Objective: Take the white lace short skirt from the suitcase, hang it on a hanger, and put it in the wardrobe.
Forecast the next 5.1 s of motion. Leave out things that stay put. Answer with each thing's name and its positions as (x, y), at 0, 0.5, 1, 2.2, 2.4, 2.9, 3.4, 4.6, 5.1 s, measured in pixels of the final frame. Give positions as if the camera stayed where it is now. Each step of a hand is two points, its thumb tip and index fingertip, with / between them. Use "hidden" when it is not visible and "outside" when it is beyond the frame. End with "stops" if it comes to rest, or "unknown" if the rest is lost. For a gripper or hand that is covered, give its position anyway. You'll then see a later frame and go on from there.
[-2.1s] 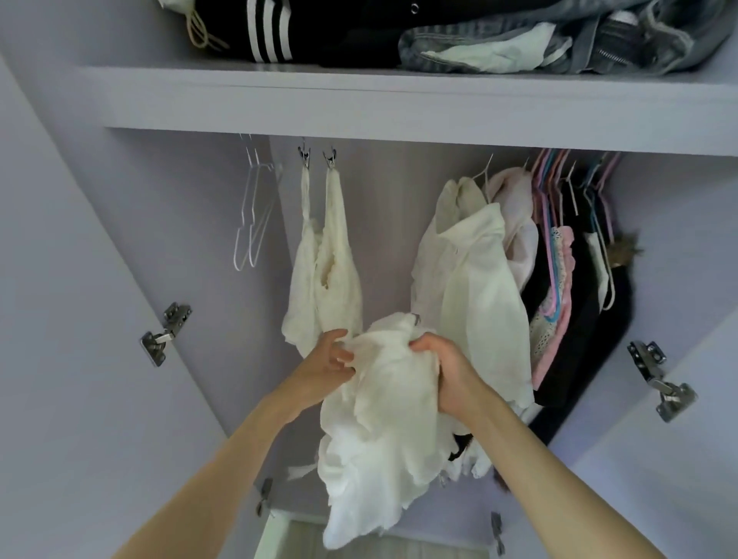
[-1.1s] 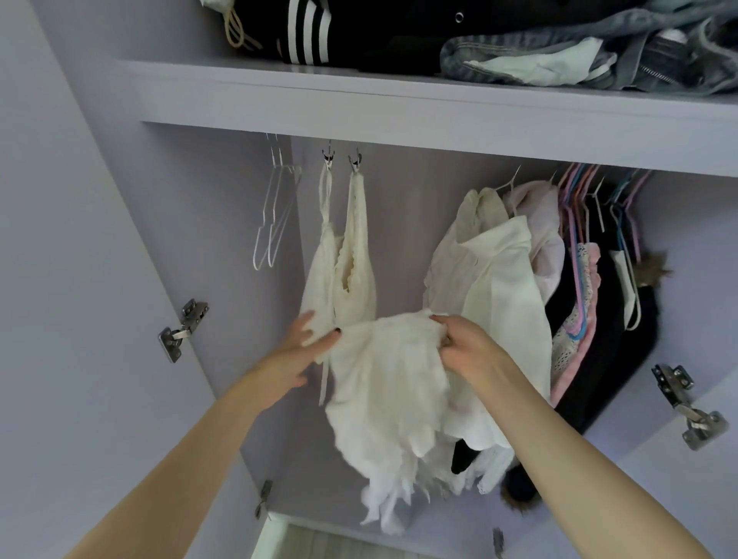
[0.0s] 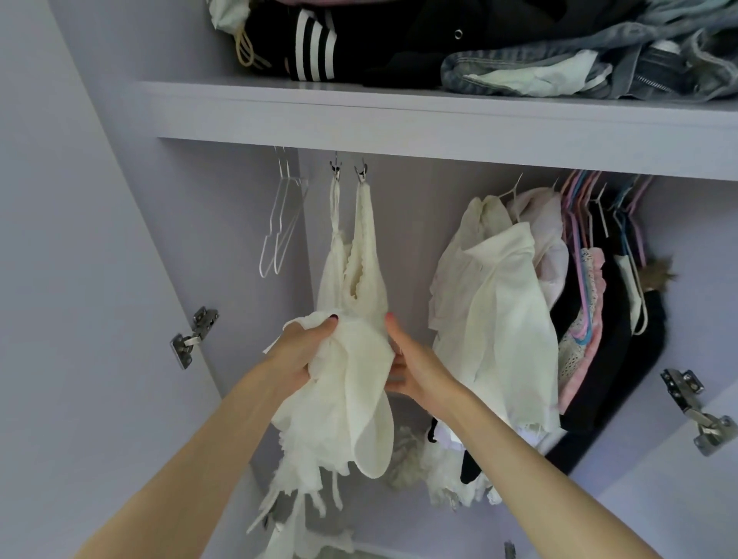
white lace short skirt: (337, 398) (366, 406) (384, 351) (309, 372) (303, 356) (274, 329) (243, 337) (307, 358) (349, 368)
white wire hanger: (287, 222) (287, 222) (287, 222) (287, 222) (287, 222) (287, 222) (294, 223) (342, 287) (378, 269)
left hand: (335, 322)/(344, 327) (347, 330)/(318, 313) (355, 345)/(339, 323) (221, 325)/(239, 320) (233, 320)/(251, 319) (227, 263)/(241, 263) (221, 258)/(235, 258) (290, 276)/(303, 273) (277, 333)/(290, 325)
right hand: (379, 320)/(362, 346) (378, 286)/(378, 285) (390, 229)/(393, 225) (367, 286)/(369, 278) (354, 277)/(348, 274) (337, 276)/(343, 281) (284, 230)/(279, 224) (318, 312)/(337, 303) (387, 289)/(391, 286)

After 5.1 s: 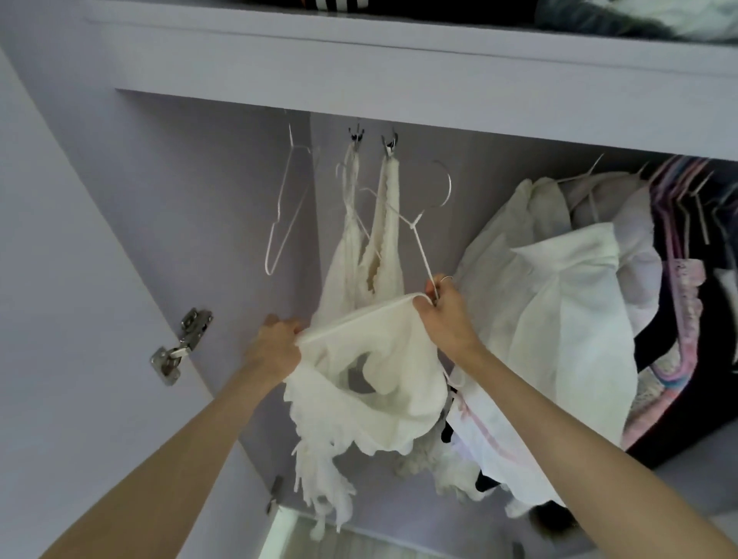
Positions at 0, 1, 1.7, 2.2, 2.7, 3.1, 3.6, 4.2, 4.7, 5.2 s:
white lace short skirt: (369, 392) (301, 414) (300, 411) (326, 384) (322, 356) (297, 387) (281, 375) (282, 393) (340, 380) (349, 374)
white wire hanger: (409, 271) (385, 356) (425, 381) (404, 343) (407, 319) (378, 308) (342, 247) (315, 253) (348, 298) (345, 310)
left hand: (283, 342)/(298, 331) (290, 325)/(295, 325) (289, 315)/(282, 317) (339, 332)/(337, 328) (335, 277)/(345, 277) (316, 281)/(308, 290) (266, 250)/(261, 290) (247, 274)/(265, 298) (274, 306)/(289, 309) (270, 319)/(283, 317)
right hand: (420, 298)/(426, 296) (420, 321)/(403, 337) (439, 335)/(439, 366) (418, 299)/(406, 322) (430, 272)/(432, 272) (437, 347)/(435, 371) (374, 338)/(381, 348) (383, 386)/(382, 380) (469, 314)/(462, 319) (488, 288)/(475, 299)

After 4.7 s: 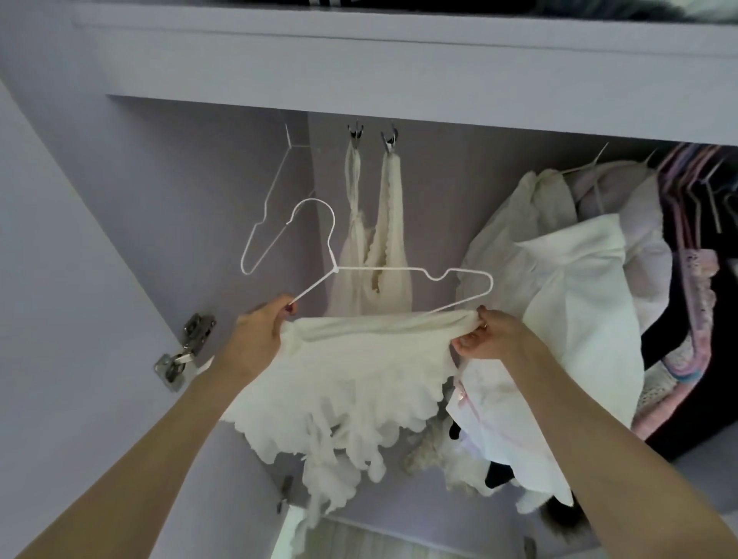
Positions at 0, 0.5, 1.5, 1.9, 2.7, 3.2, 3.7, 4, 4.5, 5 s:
white lace short skirt: (346, 380) (355, 374) (365, 367) (447, 400) (515, 327) (506, 301) (551, 297) (522, 289) stops
white wire hanger: (352, 297) (349, 310) (350, 298) (430, 337) (603, 222) (558, 199) (628, 200) (572, 186) (572, 186) hidden
left hand: (277, 309)/(292, 311) (274, 321)/(287, 319) (283, 302)/(297, 311) (315, 331)/(333, 311) (400, 181)/(428, 73) (410, 172)/(410, 73) (397, 198)/(410, 83) (424, 261)/(435, 182) outside/(539, 549) outside
right hand: (475, 310)/(468, 316) (494, 284)/(481, 295) (462, 299)/(470, 303) (514, 360)/(516, 360) (611, 261)/(592, 285) (570, 231)/(560, 251) (660, 253)/(659, 267) (622, 301)/(613, 316) outside outside

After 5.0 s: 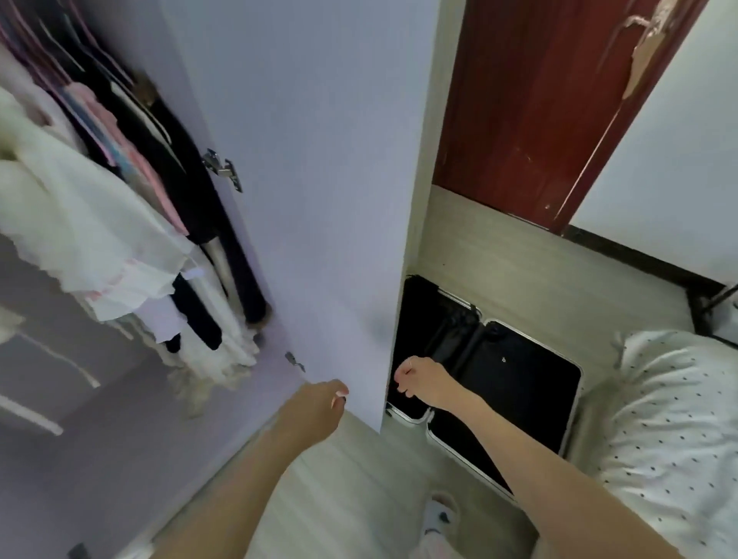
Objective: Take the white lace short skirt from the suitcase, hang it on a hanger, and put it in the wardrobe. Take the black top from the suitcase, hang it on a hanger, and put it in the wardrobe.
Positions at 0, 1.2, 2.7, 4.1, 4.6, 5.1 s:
black long-sleeved top: (424, 317) (424, 317) (483, 315) (85, 442) outside outside
left hand: (340, 393)/(347, 387) (406, 371)/(400, 361) (476, 298)/(476, 303) outside outside outside
right hand: (399, 376)/(397, 380) (445, 370)/(446, 368) (489, 331)/(481, 323) outside outside outside

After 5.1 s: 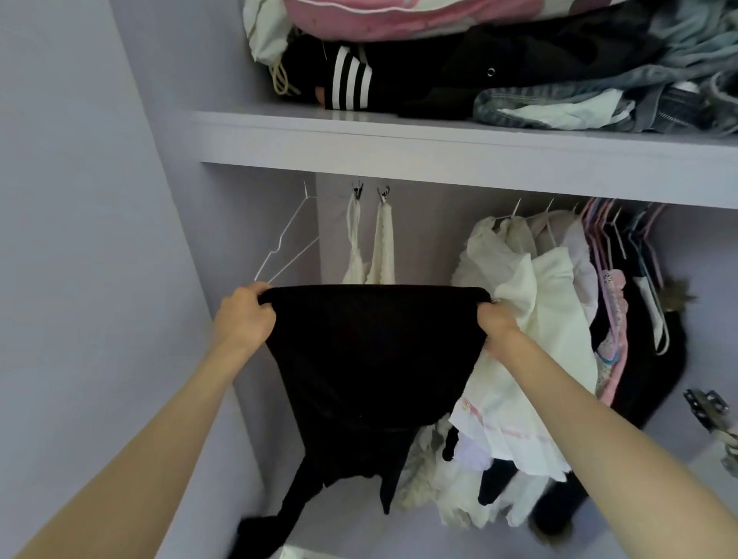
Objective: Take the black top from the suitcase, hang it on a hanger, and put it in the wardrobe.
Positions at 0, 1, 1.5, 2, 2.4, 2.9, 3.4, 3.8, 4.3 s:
black long-sleeved top: (363, 375) (369, 390) (349, 440) (352, 435) (332, 435) (332, 448) (329, 432) (340, 409) (355, 421)
left hand: (257, 304)/(275, 288) (356, 279)/(364, 280) (359, 396)/(362, 396) (338, 350)/(354, 356) (333, 362)/(343, 367) (348, 372)/(336, 386) (299, 374)/(315, 379) (271, 355)/(284, 355) (301, 383)/(273, 404)
right hand: (477, 312)/(469, 308) (410, 341)/(386, 363) (385, 348)/(368, 348) (354, 384)/(342, 385) (356, 383)/(363, 384) (370, 352)/(373, 334) (396, 346)/(409, 361) (409, 332)/(437, 351) (423, 324)/(429, 338)

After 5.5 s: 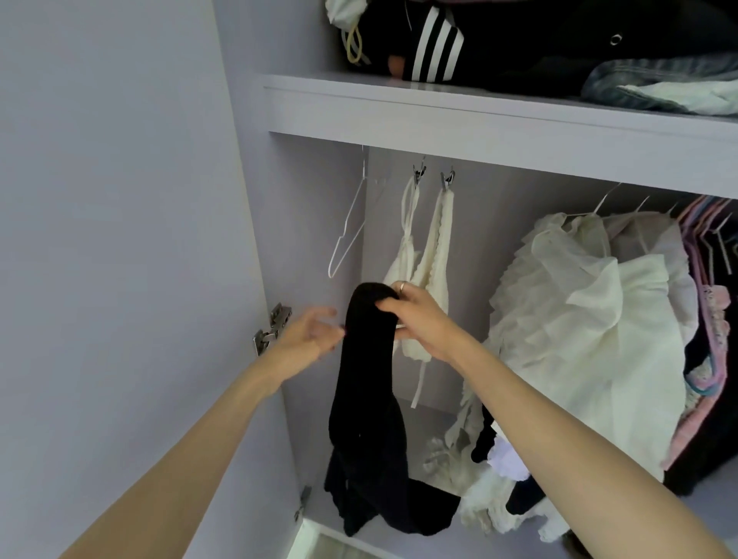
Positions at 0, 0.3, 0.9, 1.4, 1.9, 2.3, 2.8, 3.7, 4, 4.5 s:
white wire hanger: (352, 225) (352, 225) (352, 225) (352, 225) (378, 236) (419, 344) (432, 383) (445, 414) (432, 403) (424, 395)
black long-sleeved top: (369, 415) (382, 391) (330, 384) (285, 377) (311, 387) (336, 400) (350, 455) (324, 447) (334, 443) (368, 444)
left hand: (338, 332)/(339, 316) (328, 385)/(337, 381) (297, 295)/(313, 281) (278, 271)/(296, 257) (296, 279)/(305, 269) (323, 305)/(328, 309) (339, 349)/(343, 353) (321, 348)/(308, 368) (330, 347)/(318, 364) (394, 350)/(390, 356)
right hand: (375, 302)/(378, 302) (414, 258)/(414, 254) (380, 291)/(378, 295) (339, 221)/(336, 228) (373, 243)/(373, 234) (414, 300)/(408, 316) (446, 344)/(423, 370) (454, 378)/(485, 405) (440, 363)/(467, 398) (440, 333)/(429, 373)

